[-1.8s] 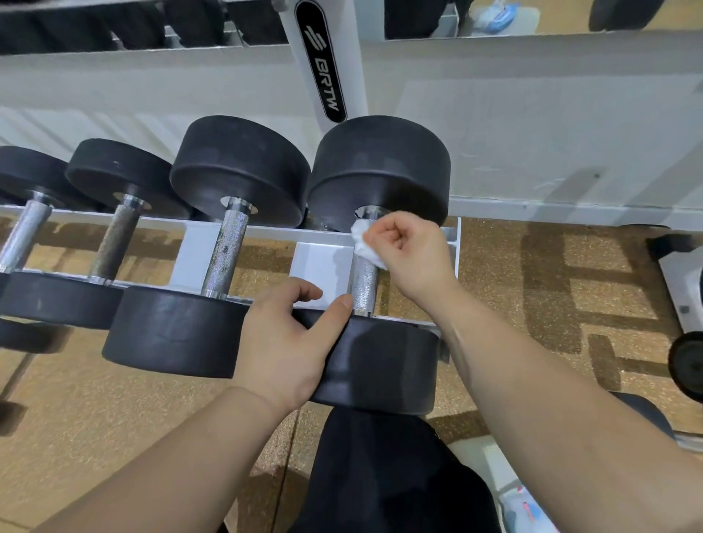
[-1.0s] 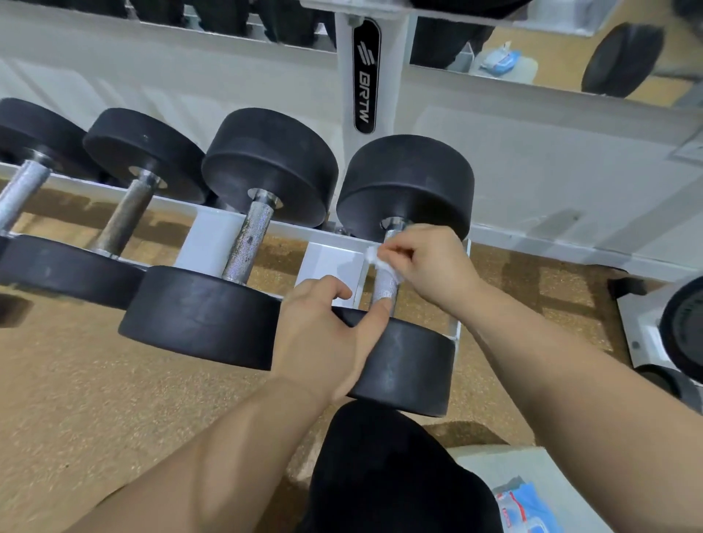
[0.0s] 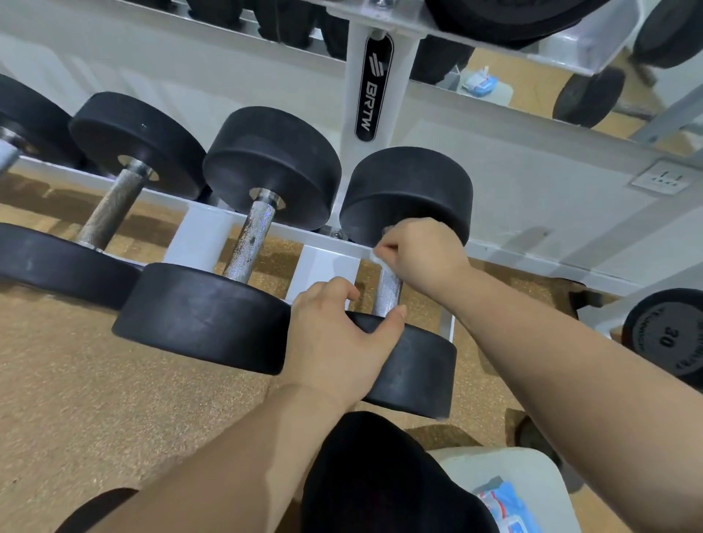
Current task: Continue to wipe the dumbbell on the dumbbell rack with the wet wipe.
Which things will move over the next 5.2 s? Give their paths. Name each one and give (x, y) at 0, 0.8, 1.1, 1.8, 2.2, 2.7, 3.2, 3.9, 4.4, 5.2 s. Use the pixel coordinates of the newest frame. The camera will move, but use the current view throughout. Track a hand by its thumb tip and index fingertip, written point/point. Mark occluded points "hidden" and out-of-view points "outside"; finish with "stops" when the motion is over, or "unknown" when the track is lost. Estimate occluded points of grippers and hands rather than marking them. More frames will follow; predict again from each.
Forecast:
small white wet wipe: (377, 258) (381, 264) (387, 281) (391, 281) (390, 297) (387, 277) (304, 233) (246, 208) (245, 209) (234, 224)
left hand: (403, 307)/(363, 301) (403, 307)/(364, 302) (402, 309)/(369, 304) (404, 309)/(371, 309) (401, 308)/(368, 305) (401, 308)/(369, 302) (214, 232)/(211, 237) (184, 240)/(178, 246) (192, 254)/(184, 252) (189, 250)/(187, 263)
right hand: (384, 245)/(390, 263) (387, 258)/(384, 257) (392, 276)/(390, 272) (390, 296)/(395, 291) (387, 303)/(393, 303) (388, 279)/(396, 281) (308, 240)/(310, 244) (249, 220)/(244, 215) (248, 204)/(246, 197) (248, 226)/(234, 220)

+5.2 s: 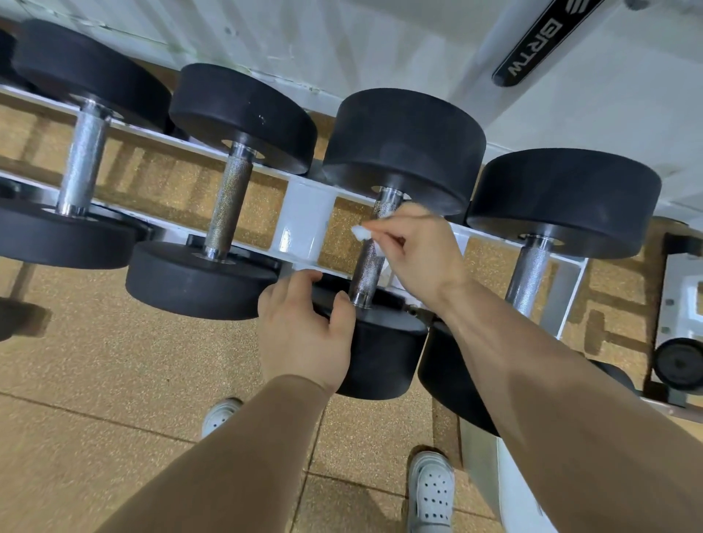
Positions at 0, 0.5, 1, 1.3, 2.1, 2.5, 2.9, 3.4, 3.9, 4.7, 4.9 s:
small white wet wipe: (361, 233) (376, 237) (373, 234) (374, 218) (361, 252) (345, 283) (349, 278) (359, 244) (371, 216) (389, 240) (389, 242)
left hand: (340, 293)/(322, 281) (340, 294)/(322, 287) (339, 294)/(322, 286) (339, 294)/(325, 285) (339, 295)/(325, 289) (339, 295)/(325, 299) (343, 297)/(325, 298) (339, 295)/(326, 300) (338, 292)/(329, 297) stops
right hand: (377, 236)/(361, 229) (367, 241)/(376, 224) (368, 249)/(363, 234) (377, 217)/(369, 210) (364, 250)/(351, 243) (353, 282)/(351, 283) (353, 291)/(347, 292) (370, 247)/(361, 244) (383, 220)/(381, 224) (395, 241)/(387, 229) (392, 244)/(388, 233)

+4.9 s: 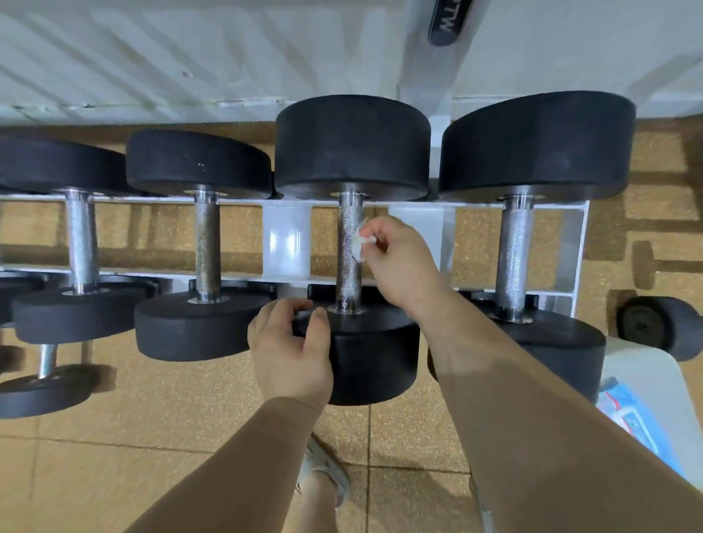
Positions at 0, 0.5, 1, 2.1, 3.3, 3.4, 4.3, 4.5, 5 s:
small white wet wipe: (360, 243) (355, 268) (354, 250) (329, 243) (348, 258) (351, 288) (348, 291) (337, 239) (285, 274)
left hand: (316, 309)/(316, 308) (313, 311)/(314, 305) (312, 310)/(315, 305) (313, 311)/(317, 311) (316, 311)/(316, 306) (316, 310)/(316, 306) (315, 310)/(318, 311) (312, 313)/(317, 306) (231, 341)/(239, 320)
right hand: (365, 244)/(356, 236) (358, 279)/(358, 271) (348, 249)/(356, 250) (332, 237)/(329, 240) (352, 262)/(350, 254) (360, 294)/(358, 284) (343, 289)/(353, 284) (337, 234)/(335, 233) (279, 263)/(283, 263)

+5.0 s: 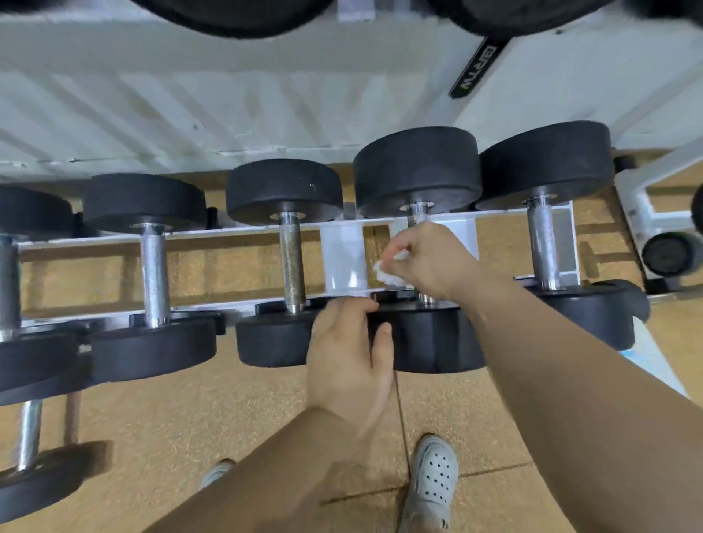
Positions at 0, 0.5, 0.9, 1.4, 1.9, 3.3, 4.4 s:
small white wet wipe: (388, 271) (298, 247) (294, 270) (289, 284) (287, 267) (295, 251) (297, 253)
left hand: (380, 322)/(375, 307) (261, 290)/(266, 298) (269, 294)/(267, 304) (239, 288)/(261, 299) (236, 290)/(263, 298) (240, 289)/(261, 296) (246, 289)/(266, 293)
right hand: (382, 263)/(383, 263) (292, 243)/(289, 244) (278, 276)/(284, 274) (280, 282)/(288, 281) (276, 267)/(285, 266) (285, 248)/(291, 252) (295, 249)/(297, 247)

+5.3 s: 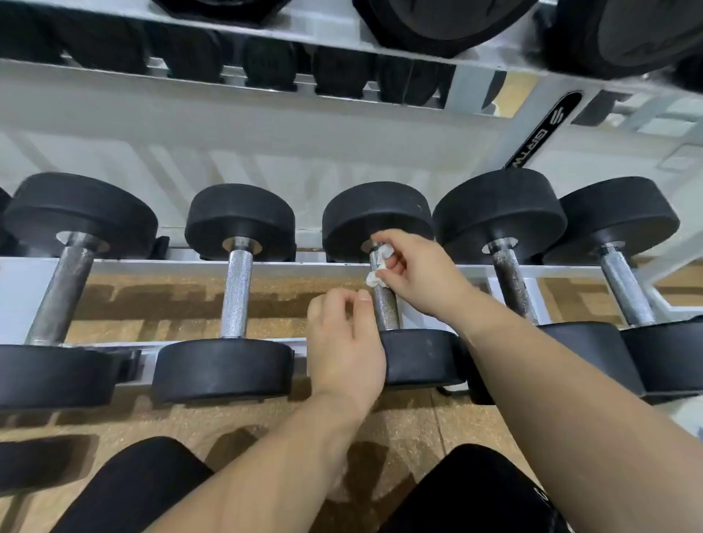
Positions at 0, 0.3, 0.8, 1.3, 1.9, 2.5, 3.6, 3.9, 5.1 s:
small white wet wipe: (379, 266) (375, 275) (370, 266) (369, 274) (372, 298) (381, 299) (384, 268) (383, 307) (396, 266)
left hand: (359, 291)/(366, 306) (370, 308)/(369, 312) (371, 312)/(370, 313) (373, 314)/(367, 317) (372, 316)/(361, 315) (374, 318)/(363, 320) (376, 318)/(368, 315) (374, 317)/(372, 315) (389, 298)/(386, 316)
right hand: (381, 272)/(373, 245) (379, 276)/(372, 265) (372, 267)/(368, 261) (369, 275)/(367, 264) (376, 293)/(366, 292) (384, 306)/(375, 294) (387, 266)/(384, 266) (385, 303)/(388, 301) (404, 276)/(399, 264)

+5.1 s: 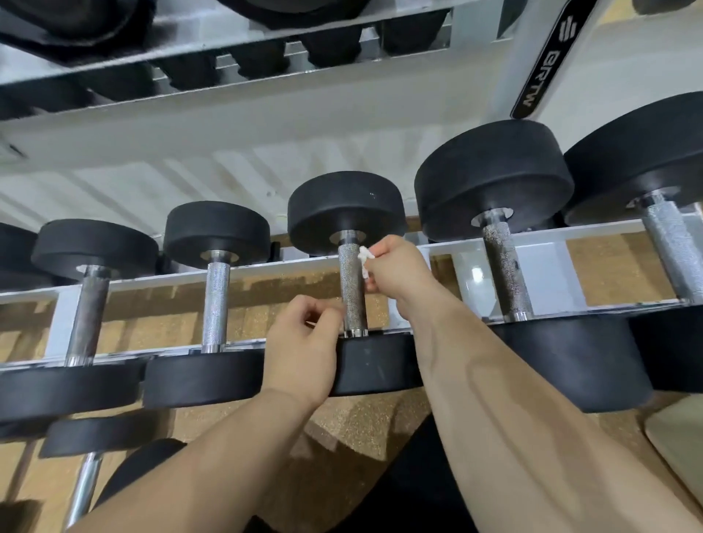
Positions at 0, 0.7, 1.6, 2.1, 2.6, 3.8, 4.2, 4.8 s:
small white wet wipe: (365, 259) (355, 310) (340, 288) hidden hidden hidden (199, 272) (198, 278)
left hand: (335, 304)/(332, 323) (334, 306)/(334, 321) (304, 305)/(324, 317) (294, 307)/(324, 313) (287, 306)/(317, 318) (172, 328)/(174, 324) (167, 323)/(181, 328) (159, 328)/(179, 329)
right hand: (376, 268)/(366, 258) (369, 304)/(361, 305) (349, 284)/(342, 285) (346, 304)/(344, 311) (350, 314)/(347, 316) (219, 290)/(245, 287) (198, 279)/(189, 270) (196, 275)/(197, 271)

